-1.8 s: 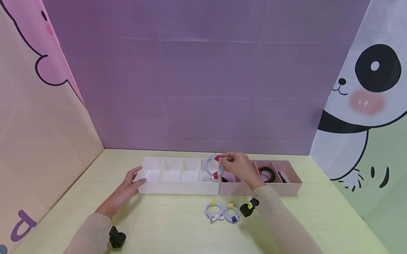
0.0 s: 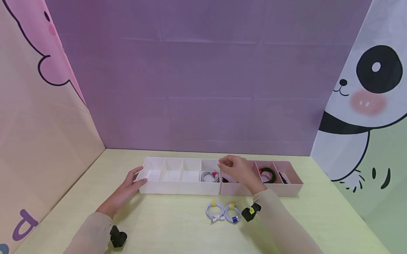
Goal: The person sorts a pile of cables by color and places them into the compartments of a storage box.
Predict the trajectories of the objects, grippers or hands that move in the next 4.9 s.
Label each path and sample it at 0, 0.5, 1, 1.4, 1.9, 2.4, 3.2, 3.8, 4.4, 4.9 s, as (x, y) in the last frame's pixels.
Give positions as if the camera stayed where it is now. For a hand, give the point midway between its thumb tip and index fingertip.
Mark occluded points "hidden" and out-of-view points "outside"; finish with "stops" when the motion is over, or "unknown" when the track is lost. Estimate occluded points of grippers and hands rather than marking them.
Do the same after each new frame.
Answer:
right hand: (213, 163) (214, 167) (217, 173) (220, 177) (223, 185) (225, 191) (227, 201) (227, 206) stops

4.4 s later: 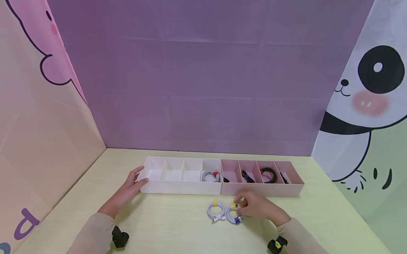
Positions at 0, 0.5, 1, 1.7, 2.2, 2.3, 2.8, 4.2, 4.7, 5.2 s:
coiled white cable with yellow and blue ties: (234, 214) (235, 215) (234, 211) (232, 206) (229, 200) (228, 199) (225, 195) (210, 181) (204, 178) (199, 173)
right hand: (229, 207) (230, 207) (229, 202) (228, 197) (225, 191) (224, 190) (222, 187) (209, 174) (203, 171) (198, 167)

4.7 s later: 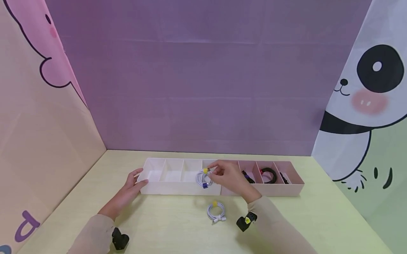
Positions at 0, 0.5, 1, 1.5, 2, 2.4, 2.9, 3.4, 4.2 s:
coiled white cable with yellow and blue ties: (204, 179) (199, 174) (196, 172) (195, 171) (193, 171) (193, 171) (193, 179) stops
right hand: (202, 171) (198, 167) (195, 165) (193, 164) (192, 165) (192, 165) (193, 166) (193, 169) (194, 174)

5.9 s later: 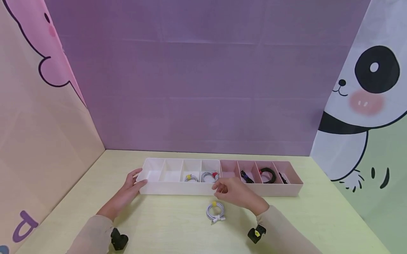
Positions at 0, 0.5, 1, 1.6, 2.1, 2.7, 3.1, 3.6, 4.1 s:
coiled white cable with yellow tie: (216, 212) (216, 212) (216, 212) (216, 212) (215, 213) (214, 213) (213, 210) (212, 207) (208, 202)
right hand: (208, 191) (211, 196) (214, 201) (212, 203) (211, 203) (211, 203) (211, 200) (209, 197) (207, 192)

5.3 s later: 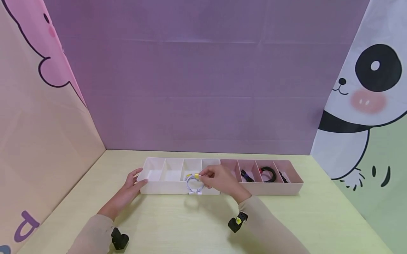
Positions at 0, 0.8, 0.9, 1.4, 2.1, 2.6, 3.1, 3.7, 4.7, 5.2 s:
coiled white cable with yellow tie: (195, 184) (185, 178) (184, 177) (181, 173) (175, 172) (173, 171) (172, 170) (172, 177) stops
right hand: (194, 177) (185, 171) (184, 171) (181, 167) (177, 166) (174, 166) (174, 165) (174, 164) (175, 168) (178, 170)

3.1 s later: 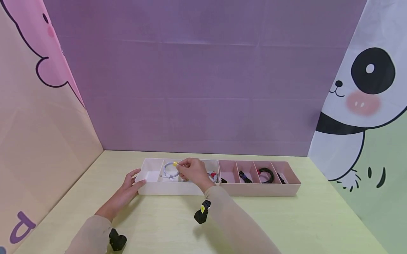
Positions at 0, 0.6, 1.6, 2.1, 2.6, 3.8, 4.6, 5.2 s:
right hand: (172, 166) (172, 165) (174, 169) (176, 171) (178, 173) (203, 179) (224, 181) (242, 183)

